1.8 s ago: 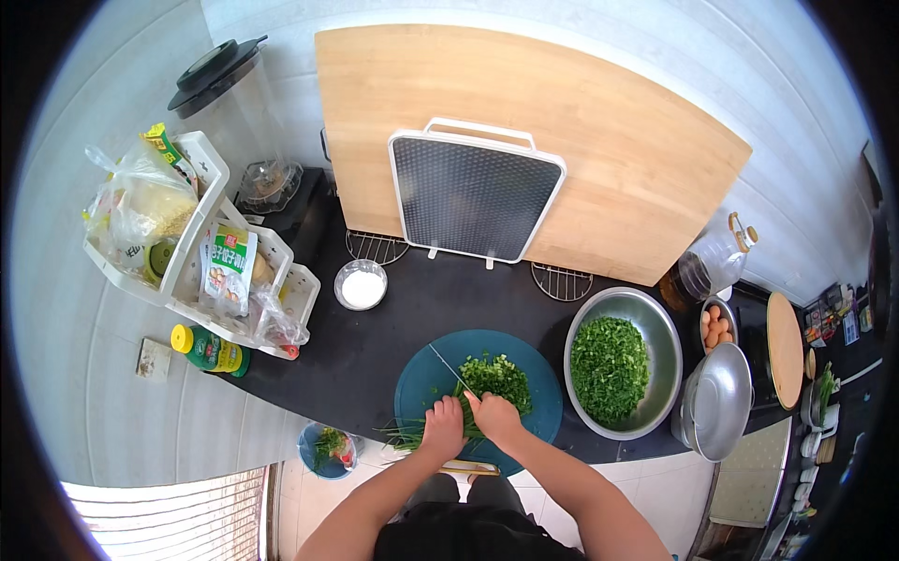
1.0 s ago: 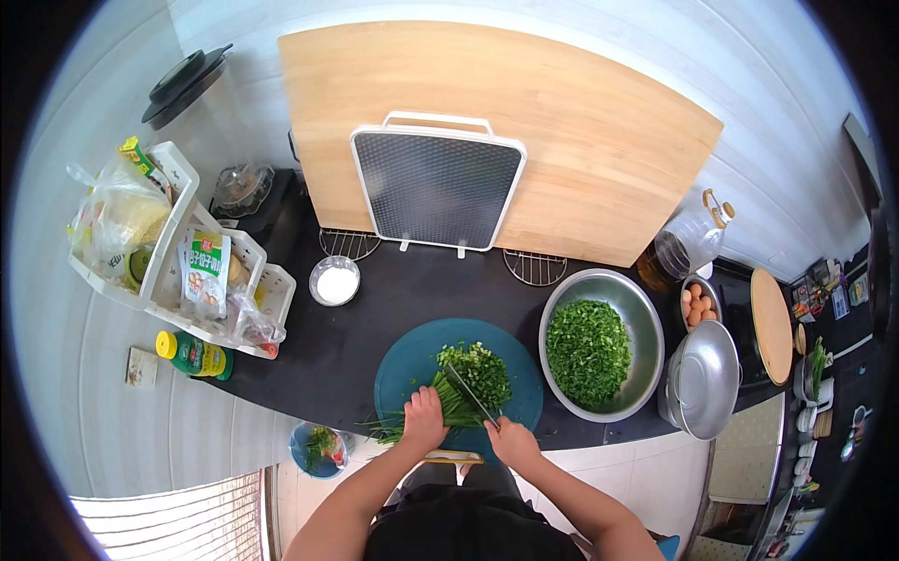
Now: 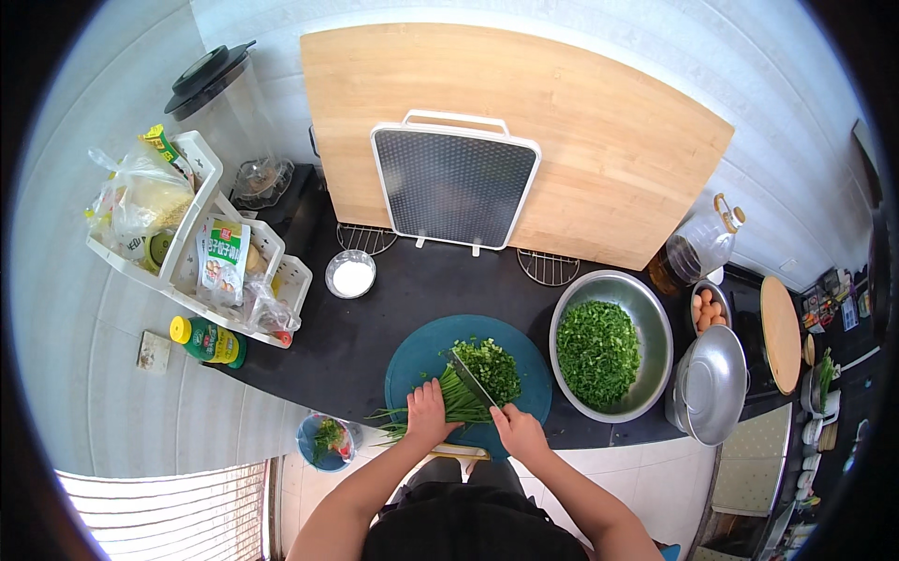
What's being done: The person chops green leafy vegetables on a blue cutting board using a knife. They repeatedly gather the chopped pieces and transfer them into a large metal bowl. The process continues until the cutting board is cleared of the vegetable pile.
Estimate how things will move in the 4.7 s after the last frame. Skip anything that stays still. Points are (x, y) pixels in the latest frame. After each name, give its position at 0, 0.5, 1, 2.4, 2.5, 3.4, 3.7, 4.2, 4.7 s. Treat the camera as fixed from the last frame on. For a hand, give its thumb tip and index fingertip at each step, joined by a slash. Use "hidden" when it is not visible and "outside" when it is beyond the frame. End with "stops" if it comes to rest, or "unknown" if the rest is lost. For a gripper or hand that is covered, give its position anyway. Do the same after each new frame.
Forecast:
kitchen knife: (473, 380) (452, 383) (424, 364) (472, 377) (474, 386) (491, 379) (480, 390) (458, 378) (474, 382)
bunch of green onions: (433, 407) (425, 417) (421, 421) (434, 412) stops
right hand: (493, 410)/(504, 420) (471, 407)/(489, 419) (441, 380)/(456, 389) (482, 403)/(493, 415) (487, 411)/(498, 422) (509, 411)/(514, 416) (498, 422)/(505, 428) (471, 406)/(485, 419) (490, 411)/(503, 421)

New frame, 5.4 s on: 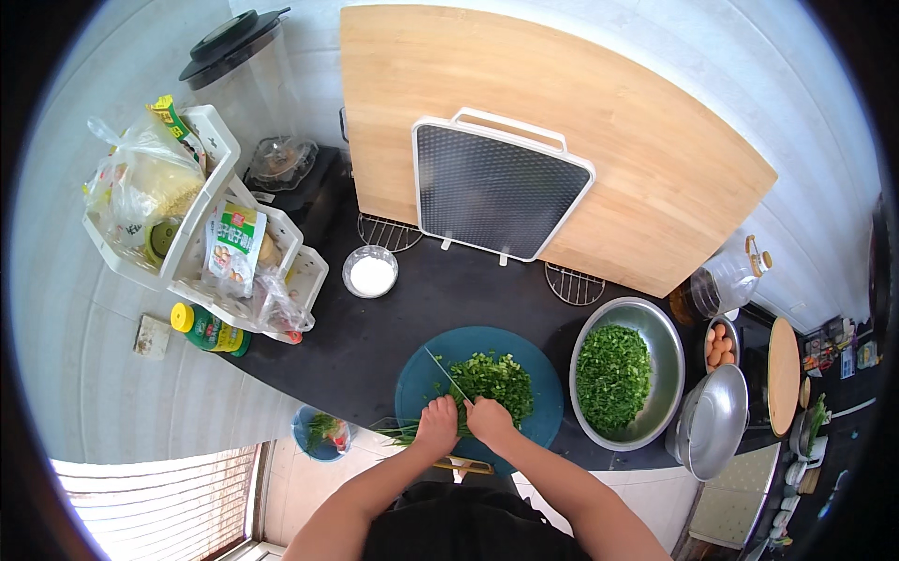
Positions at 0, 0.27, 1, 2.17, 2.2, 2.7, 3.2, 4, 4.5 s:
kitchen knife: (449, 377) (472, 362) (468, 396) (487, 407) (485, 406) (490, 389) (481, 399) (444, 379) (454, 380)
right hand: (467, 403)/(479, 415) (478, 390)/(486, 401) (484, 421)/(496, 432) (498, 434)/(509, 447) (496, 434)/(507, 447) (498, 416)/(508, 428) (501, 433)/(509, 438) (464, 403)/(479, 415) (469, 404)/(483, 413)

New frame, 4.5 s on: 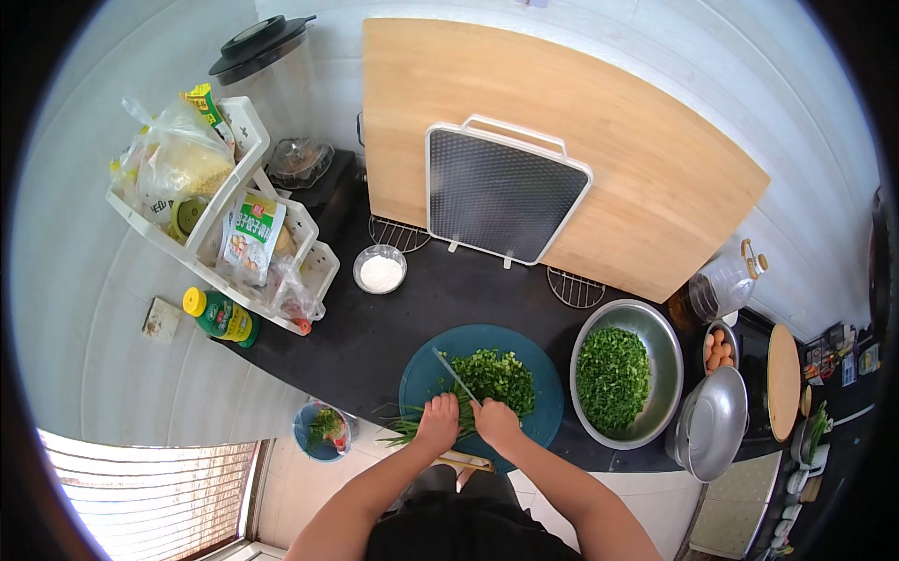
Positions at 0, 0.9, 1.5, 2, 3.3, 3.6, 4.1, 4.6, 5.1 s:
kitchen knife: (457, 379) (493, 404) (487, 385) (490, 409) (442, 375) (484, 376) (472, 396) (443, 378) (492, 373)
right hand: (470, 403)/(484, 413) (501, 435)/(510, 446) (492, 415)/(499, 427) (493, 440)/(500, 450) (461, 398)/(477, 405) (495, 403)/(509, 418) (488, 425)/(502, 439) (460, 402)/(474, 416) (498, 404)/(507, 417)

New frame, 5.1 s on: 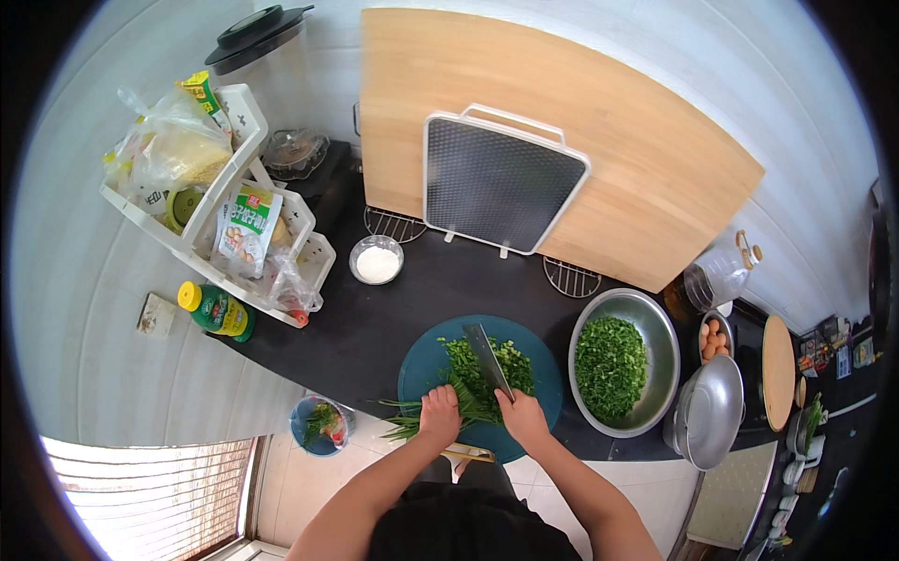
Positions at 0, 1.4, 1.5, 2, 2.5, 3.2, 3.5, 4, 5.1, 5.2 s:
kitchen knife: (490, 362) (477, 382) (474, 385) (447, 371) (472, 355) (474, 390) (477, 378) (469, 390) (474, 359) (485, 362)
right hand: (498, 393)/(506, 406) (495, 414)/(508, 429) (492, 415)/(505, 429) (467, 397)/(481, 409) (481, 383)/(491, 396) (484, 420)/(491, 429) (484, 409)/(492, 418) (487, 416)/(500, 427) (481, 389)/(490, 401) (494, 395)/(503, 406)

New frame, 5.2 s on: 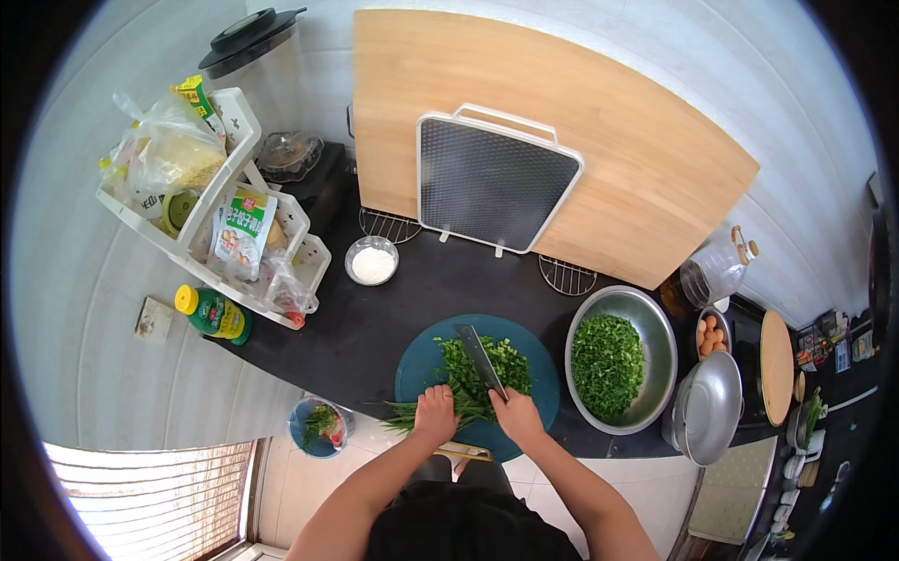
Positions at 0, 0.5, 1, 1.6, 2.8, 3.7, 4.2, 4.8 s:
kitchen knife: (482, 360) (478, 394) (480, 382) (485, 383) (455, 384) (474, 366) (471, 384) (445, 372)
left hand: (459, 416)/(446, 390) (456, 417)/(445, 394) (455, 415)/(444, 392) (453, 395)/(443, 378) (457, 407)/(450, 395) (466, 404)/(458, 384) (460, 401)/(457, 387) (458, 401)/(461, 395)
right hand: (491, 393)/(500, 405) (488, 425)/(497, 436) (483, 414)/(489, 423) (498, 414)/(510, 427) (477, 411)/(489, 419) (487, 395)/(498, 405) (489, 412)/(503, 422) (474, 405)/(482, 409)

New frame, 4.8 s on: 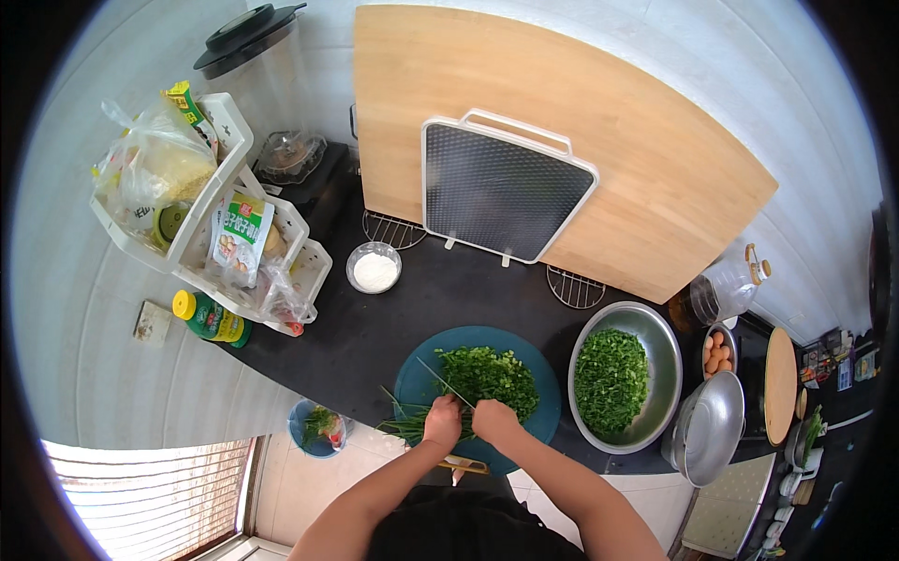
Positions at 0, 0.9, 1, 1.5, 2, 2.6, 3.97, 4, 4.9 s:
kitchen knife: (445, 383) (470, 400) (463, 399) (452, 391) (460, 364) (512, 392) (474, 404) stops
left hand: (457, 412)/(461, 406) (457, 420)/(452, 401) (457, 419)/(453, 401) (456, 414)/(456, 410) (457, 415)/(458, 403) (465, 427)/(450, 383) (454, 424)/(451, 397) stops
right hand: (473, 417)/(481, 421) (489, 426)/(503, 434) (486, 426)/(500, 434) (478, 417)/(488, 422) (470, 396)/(480, 404) (515, 424)/(524, 434) (488, 435)/(498, 444) stops

